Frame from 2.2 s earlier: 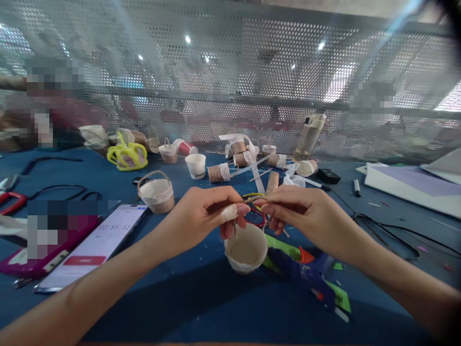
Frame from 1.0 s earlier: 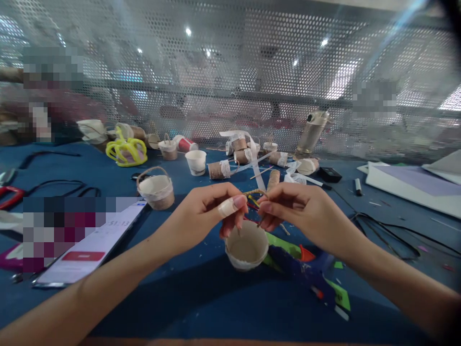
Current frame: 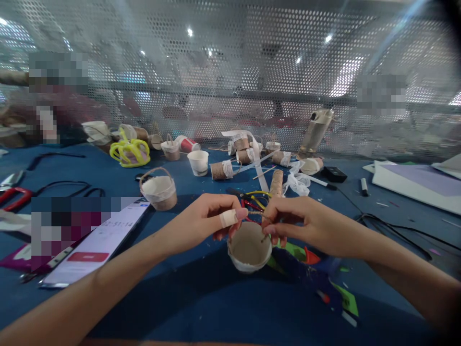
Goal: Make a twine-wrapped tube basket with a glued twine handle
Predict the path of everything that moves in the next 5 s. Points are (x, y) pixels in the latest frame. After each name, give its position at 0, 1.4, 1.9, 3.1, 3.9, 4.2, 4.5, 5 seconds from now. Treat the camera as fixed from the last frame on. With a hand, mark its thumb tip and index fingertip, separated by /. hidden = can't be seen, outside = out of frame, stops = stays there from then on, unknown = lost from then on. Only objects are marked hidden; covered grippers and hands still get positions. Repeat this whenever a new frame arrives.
short twine handle: (254, 212) (256, 225) (256, 225) (259, 223) (259, 227) (258, 227) (254, 233) (261, 233)
left hand: (249, 213)/(234, 232) (249, 225)/(241, 243) (248, 230)/(244, 244) (246, 227)/(251, 237) (249, 232)/(253, 243) (248, 237)/(249, 244) (248, 244)/(240, 248) (251, 282)/(241, 245)
right hand: (265, 230)/(271, 236) (269, 245)/(268, 253) (270, 245)/(270, 255) (274, 246)/(268, 255) (272, 248)/(277, 261) (279, 266)/(275, 262) (279, 255)/(276, 263) (277, 264)/(275, 270)

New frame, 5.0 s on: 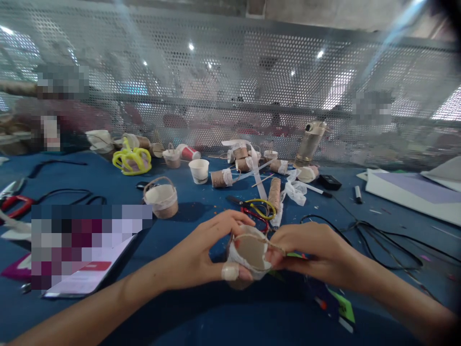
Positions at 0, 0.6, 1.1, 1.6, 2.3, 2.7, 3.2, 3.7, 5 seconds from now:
twine-wrapped paper cup with white lace trim: (248, 258) (250, 260) (251, 262) (258, 273) (260, 280) (258, 277) (258, 284) (259, 286) (256, 282)
short twine handle: (262, 240) (281, 249) (283, 265) (311, 310) (308, 314) (311, 306) (311, 307) (311, 310) (309, 291)
left hand: (254, 286)/(243, 252) (253, 300)/(245, 261) (259, 300)/(242, 265) (268, 302)/(246, 277) (274, 326)/(252, 282) (260, 306)/(256, 303) (263, 306)/(257, 304) (259, 305)/(256, 305) (255, 291)/(255, 293)
right hand: (277, 269)/(275, 275) (281, 267)/(279, 277) (270, 261)/(272, 260) (267, 259)/(286, 272) (268, 259)/(280, 275) (268, 257)/(283, 273) (266, 267)/(280, 277) (266, 268)/(277, 278) (259, 270)/(281, 278)

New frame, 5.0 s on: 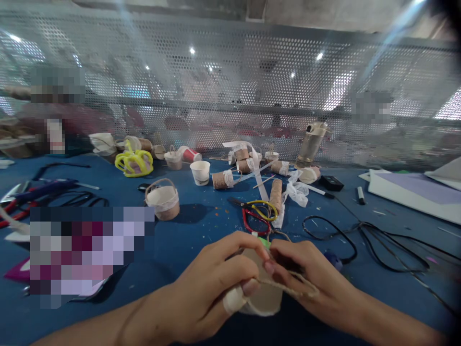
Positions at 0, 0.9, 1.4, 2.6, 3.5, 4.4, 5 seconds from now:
twine-wrapped paper cup with white lace trim: (258, 284) (250, 272) (254, 282) (261, 276) (263, 275) (261, 282) (257, 284)
short twine handle: (312, 293) (298, 272) (306, 289) (321, 279) (319, 285) (315, 295) (310, 291)
left hand: (257, 292)/(258, 295) (248, 274)/(250, 279) (253, 292)/(255, 292) (271, 322)/(275, 263) (265, 308)/(269, 284) (254, 286)/(258, 296) (258, 275)/(258, 290)
right hand: (261, 271)/(283, 280) (271, 258)/(285, 272) (264, 265)/(285, 276) (265, 268)/(283, 276) (268, 264)/(290, 275) (268, 277)/(285, 280) (264, 271)/(284, 283)

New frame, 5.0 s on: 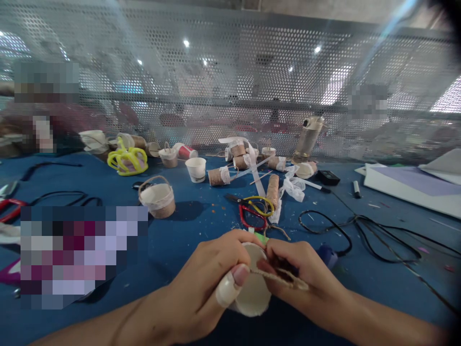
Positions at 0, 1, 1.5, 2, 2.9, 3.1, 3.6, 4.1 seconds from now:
twine-wrapped paper cup with white lace trim: (250, 281) (237, 263) (237, 265) (238, 263) (248, 270) (248, 268) (245, 272) (241, 266)
short twine handle: (303, 286) (278, 242) (279, 244) (278, 242) (271, 249) (273, 248) (268, 253) (268, 252)
left hand: (249, 272)/(250, 287) (228, 235)/(247, 249) (232, 239)/(249, 251) (233, 239)/(250, 249) (256, 319)/(257, 258) (258, 314)/(247, 267) (247, 252)/(250, 272) (240, 247)/(251, 264)

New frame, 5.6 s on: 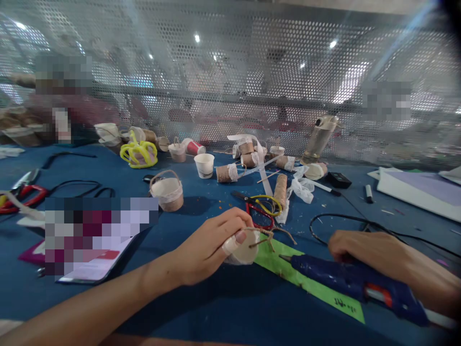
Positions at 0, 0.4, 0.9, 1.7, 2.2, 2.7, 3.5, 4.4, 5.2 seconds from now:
twine-wrapped paper cup with white lace trim: (241, 245) (240, 246) (240, 250) (239, 249) (240, 252) (237, 252) (239, 269) (239, 272) (240, 260)
short twine handle: (270, 235) (270, 237) (271, 245) (271, 241) (273, 248) (269, 245) (276, 274) (278, 281) (276, 261)
blue hot glue gun: hidden (326, 274) (313, 278) (317, 275) (327, 259) (327, 256) (314, 258) (312, 262) (324, 255)
left hand: (247, 232)/(257, 239) (246, 236)/(256, 242) (249, 247)/(248, 254) (247, 243)/(249, 251) (245, 243)/(242, 256) (245, 239)/(239, 254) (251, 265)/(242, 271) (253, 269)/(244, 274) (249, 251)/(246, 260)

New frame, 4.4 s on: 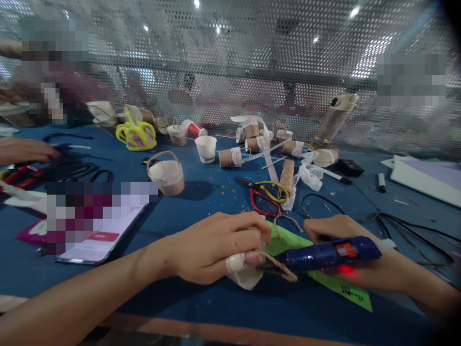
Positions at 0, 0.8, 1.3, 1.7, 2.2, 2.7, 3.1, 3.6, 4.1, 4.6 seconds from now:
twine-wrapped paper cup with white lace trim: (245, 264) (246, 250) (246, 246) (243, 239) (245, 227) (240, 231) (245, 242) stops
short twine handle: (292, 277) (288, 253) (287, 243) (283, 231) (274, 214) (278, 219) (283, 233) (285, 236) (285, 239) (285, 241)
blue hot glue gun: (329, 255) (342, 247) (315, 264) (308, 268) stops
left hand: (263, 262)/(250, 265) (257, 241)/(252, 250) (253, 232)/(258, 243) (249, 225)/(258, 232) (245, 207)/(249, 222) (243, 216)/(248, 227) (254, 230)/(254, 241) (255, 232)/(256, 244) stops
right hand: (317, 260)/(338, 254) (328, 259)/(333, 250) (345, 311)/(295, 240) (336, 280)/(302, 255) (265, 226)/(270, 224) (262, 205)/(247, 200) (279, 245)/(275, 249) (276, 242)/(267, 248) (279, 245)/(269, 255) (281, 248)/(269, 254)

